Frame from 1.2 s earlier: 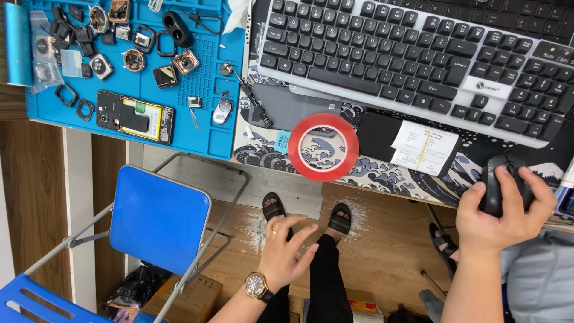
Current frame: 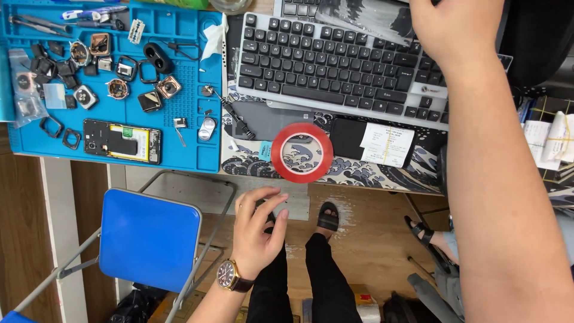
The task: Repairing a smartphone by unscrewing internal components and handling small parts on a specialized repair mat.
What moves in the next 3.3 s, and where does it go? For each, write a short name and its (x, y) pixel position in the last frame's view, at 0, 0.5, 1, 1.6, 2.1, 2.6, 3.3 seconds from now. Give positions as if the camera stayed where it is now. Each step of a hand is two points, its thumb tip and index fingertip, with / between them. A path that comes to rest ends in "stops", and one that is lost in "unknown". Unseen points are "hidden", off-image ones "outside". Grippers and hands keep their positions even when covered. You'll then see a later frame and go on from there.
paper-wrapped bundle with yellow rubber band: hidden (436, 19) (410, 188) (543, 172) (548, 173) (541, 171) (541, 171)
blue folding chair: (149, 240) (149, 240) (149, 240) (149, 240) (149, 240) (149, 240) (191, 247)
left hand: (285, 211)/(287, 196) (304, 223)/(309, 211) (403, 236)/(390, 191) (405, 260)/(404, 235) (405, 259)/(405, 235) (241, 252)/(243, 241) (236, 283)/(236, 276)

